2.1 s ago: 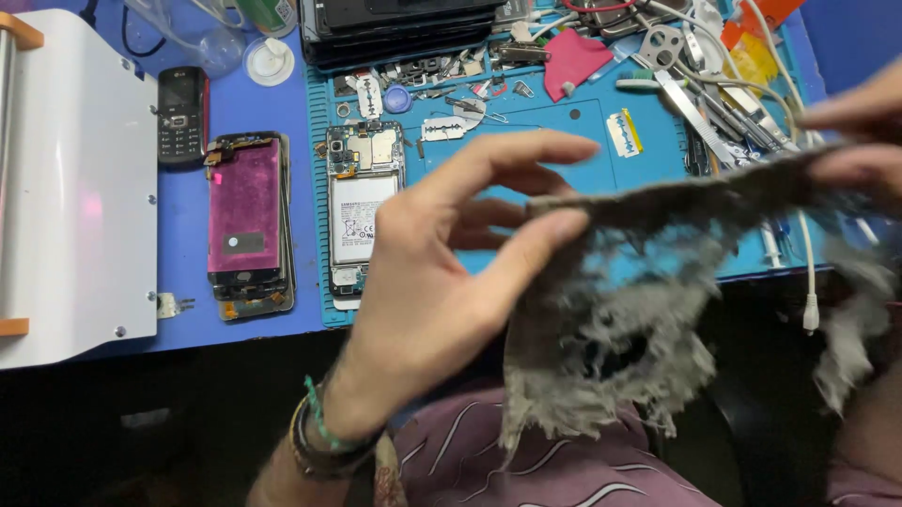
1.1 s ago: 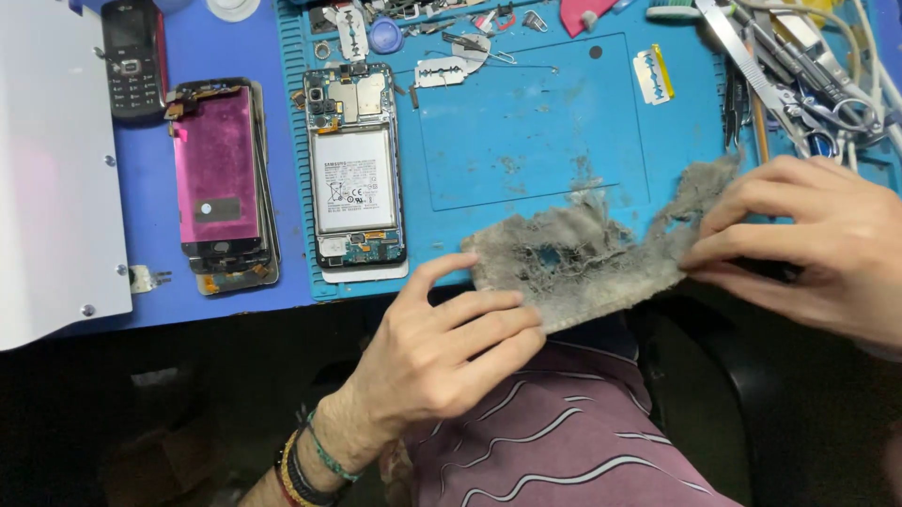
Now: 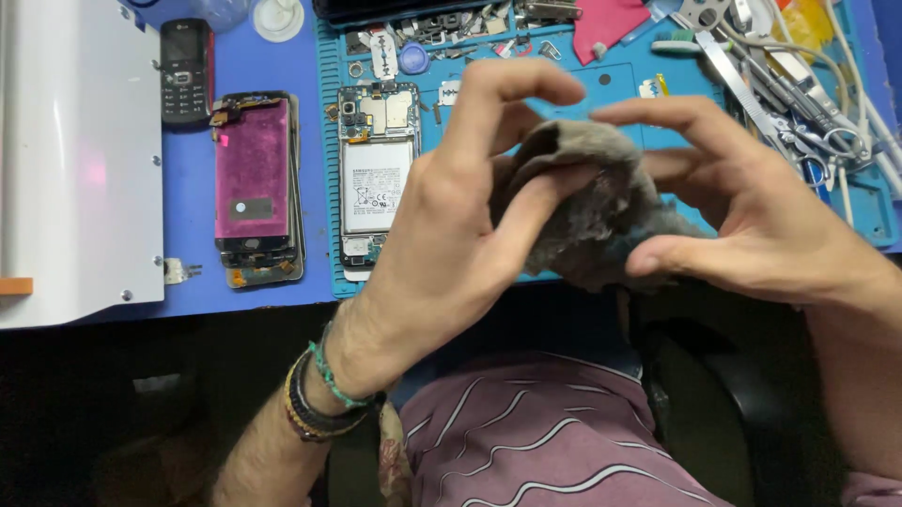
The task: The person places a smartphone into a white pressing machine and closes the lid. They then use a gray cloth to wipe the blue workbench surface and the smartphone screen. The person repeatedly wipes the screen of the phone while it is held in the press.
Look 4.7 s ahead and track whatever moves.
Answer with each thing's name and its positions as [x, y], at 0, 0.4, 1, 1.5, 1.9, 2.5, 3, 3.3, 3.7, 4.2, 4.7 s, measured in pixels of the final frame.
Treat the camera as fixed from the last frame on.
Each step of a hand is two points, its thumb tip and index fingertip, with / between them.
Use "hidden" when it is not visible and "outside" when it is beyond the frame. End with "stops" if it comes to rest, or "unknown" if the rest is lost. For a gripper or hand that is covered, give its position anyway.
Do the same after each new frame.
frayed gray cloth: [592, 197] [692, 108] [752, 93] [562, 278] [553, 215] [546, 218] [571, 259] [590, 230] [563, 242] [519, 250] [552, 295]
left hand: [574, 183]/[571, 98] [746, 108]/outside [567, 192]/[614, 146] [538, 320]/[543, 279] [508, 193]/[485, 98] [521, 260]/[544, 209] [508, 196]/[516, 155] [544, 249]/[547, 188] [545, 272]/[535, 202] [509, 265]/[520, 225] [532, 280]/[545, 267]
right hand: [635, 279]/[608, 125] [694, 63]/[688, 17] unknown

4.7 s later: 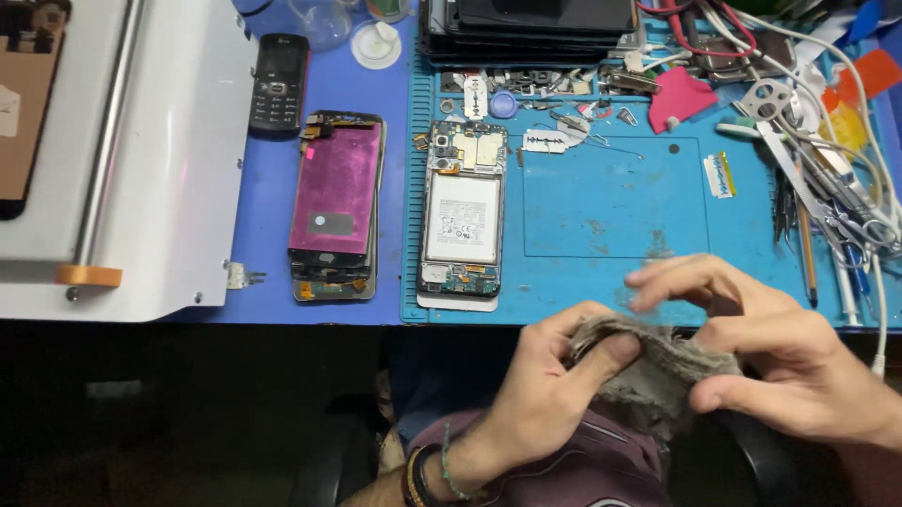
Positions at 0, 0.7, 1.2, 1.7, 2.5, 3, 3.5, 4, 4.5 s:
frayed gray cloth: [655, 369] [550, 211] [755, 371] [817, 460] [824, 299] [821, 431] [802, 444] [782, 458] [761, 473]
left hand: [635, 350]/[647, 340] [587, 362]/[603, 335] [587, 358]/[593, 349] [586, 352]/[607, 345] [577, 353]/[598, 356] [595, 357]/[609, 357] [587, 356]/[608, 345] [588, 353]/[606, 341] [577, 348]/[595, 343]
right hand: [693, 398]/[707, 388] [577, 230]/[548, 206] [797, 379]/[741, 381] [782, 420]/[795, 422] [887, 346]/[824, 323] [845, 449]/[835, 442] [776, 467]/[778, 478] [767, 436]/[773, 431] [772, 435]/[765, 435]

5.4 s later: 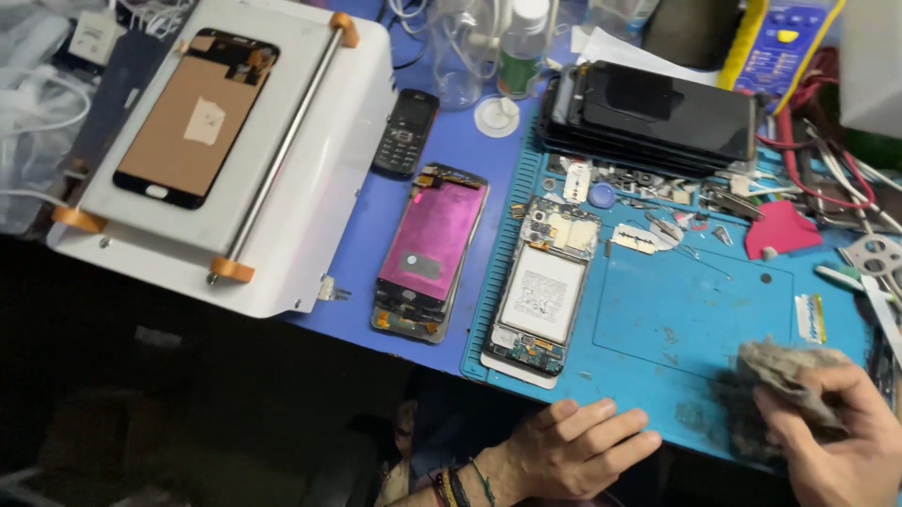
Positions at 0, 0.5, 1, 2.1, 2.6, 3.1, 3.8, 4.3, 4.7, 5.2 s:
frayed gray cloth: [782, 387] [790, 387] [796, 386] [336, 70] [326, 186] [330, 384] [111, 241] [183, 276] [325, 404] [373, 442]
left hand: [634, 447]/[656, 433] [627, 448]/[658, 445] [604, 487]/[642, 462] [393, 449]/[404, 443] [407, 452]/[416, 446] [315, 431]/[318, 403] [107, 263]/[84, 238] [209, 325]/[207, 306] [311, 445]/[314, 411] [377, 458]/[383, 449]

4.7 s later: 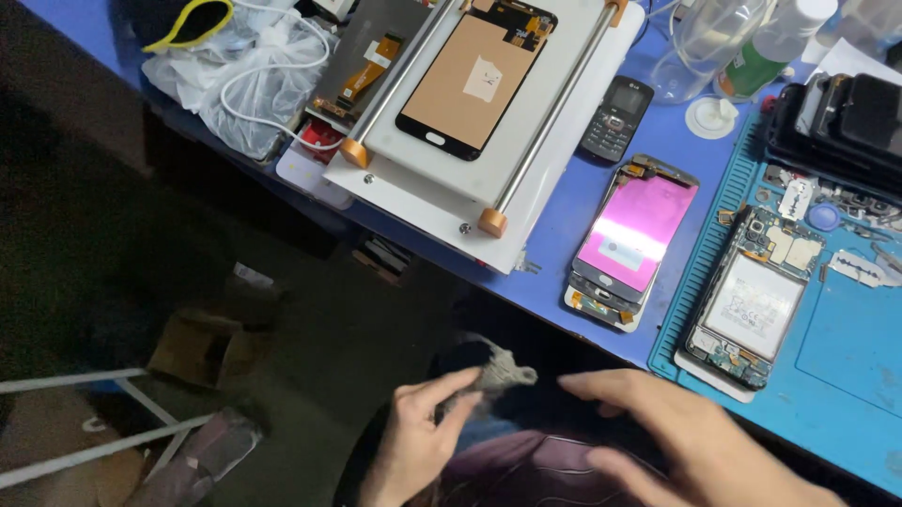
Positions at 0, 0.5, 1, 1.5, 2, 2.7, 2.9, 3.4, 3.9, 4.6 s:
frayed gray cloth: [493, 369] [484, 412] [496, 369] [482, 401] [476, 358] [511, 379] [500, 368] [629, 366] [741, 365] [411, 165]
left hand: [476, 404]/[482, 372] [473, 428]/[478, 420] [482, 382]/[486, 362] [474, 392]/[469, 388] [471, 330]/[474, 312] [502, 379]/[506, 369] [491, 373]/[491, 332] [510, 373]/[503, 378] [424, 224]/[415, 207] [384, 196]/[376, 159]
right hand: [595, 462]/[576, 386] [477, 410]/[490, 404] [516, 376]/[514, 355] [494, 383]/[478, 362] [520, 411]/[524, 383] [494, 412]/[513, 393] [497, 396]/[527, 396] [512, 345]/[513, 358] [735, 345]/[737, 285] [431, 181]/[410, 158]

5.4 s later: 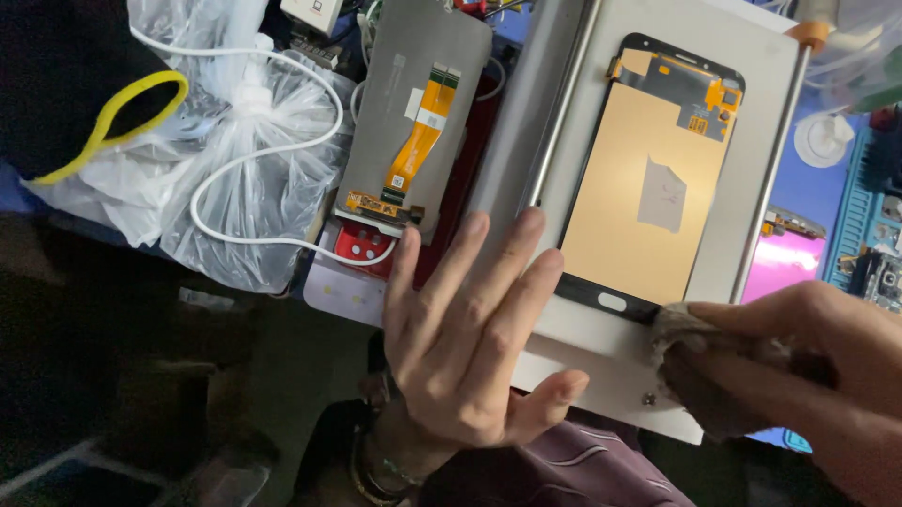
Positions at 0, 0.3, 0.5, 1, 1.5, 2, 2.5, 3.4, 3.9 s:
frayed gray cloth: [705, 366] [576, 324] [666, 364] [600, 338] [565, 317] [732, 349] [675, 342] [698, 327] [702, 240]
left hand: [581, 369]/[551, 259] [541, 331]/[527, 236] [544, 330]/[528, 240] [558, 416]/[519, 236] [571, 412]/[513, 232] [582, 416]/[556, 243] [569, 420]/[551, 248] [707, 396]/[646, 273] [632, 276]/[641, 281]
right hand: [681, 364]/[673, 313] [604, 347]/[573, 310] [666, 380]/[657, 332] [627, 359]/[592, 315] [601, 357]/[553, 297] [732, 344]/[729, 299] [691, 355]/[665, 305] [734, 344]/[698, 314] [746, 261]/[701, 230]

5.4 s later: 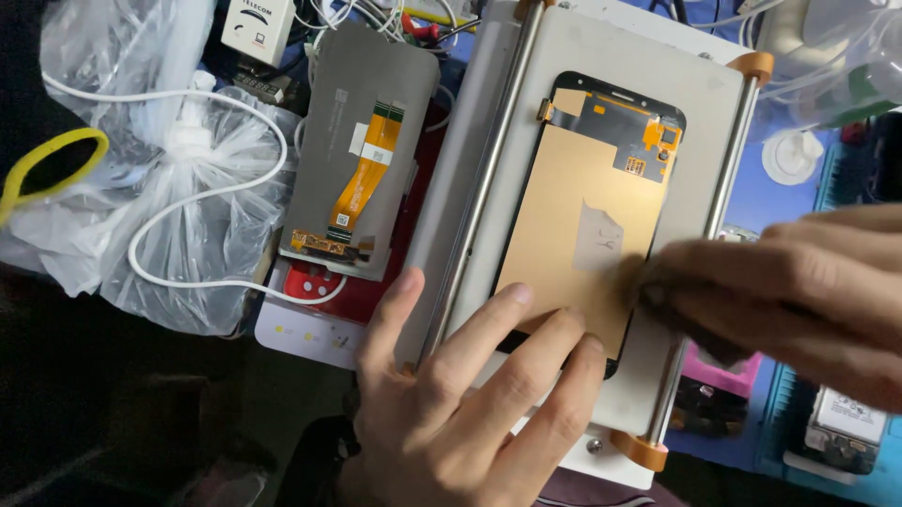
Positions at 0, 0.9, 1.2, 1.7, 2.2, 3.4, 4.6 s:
frayed gray cloth: [684, 307] [696, 253] [685, 262] [702, 172] [709, 176] [651, 109] [635, 91]
left hand: [586, 329]/[592, 347] [624, 486]/[603, 329] outside/[603, 329] [624, 506]/[599, 337] [584, 334]/[599, 346] [594, 344]/[606, 358] [608, 346]/[616, 359]
right hand: [702, 318]/[673, 302] [679, 416]/[634, 365] [696, 287]/[650, 262] [705, 188]/[687, 171] [719, 178]/[704, 163] [667, 91]/[657, 66] [660, 70]/[657, 77]

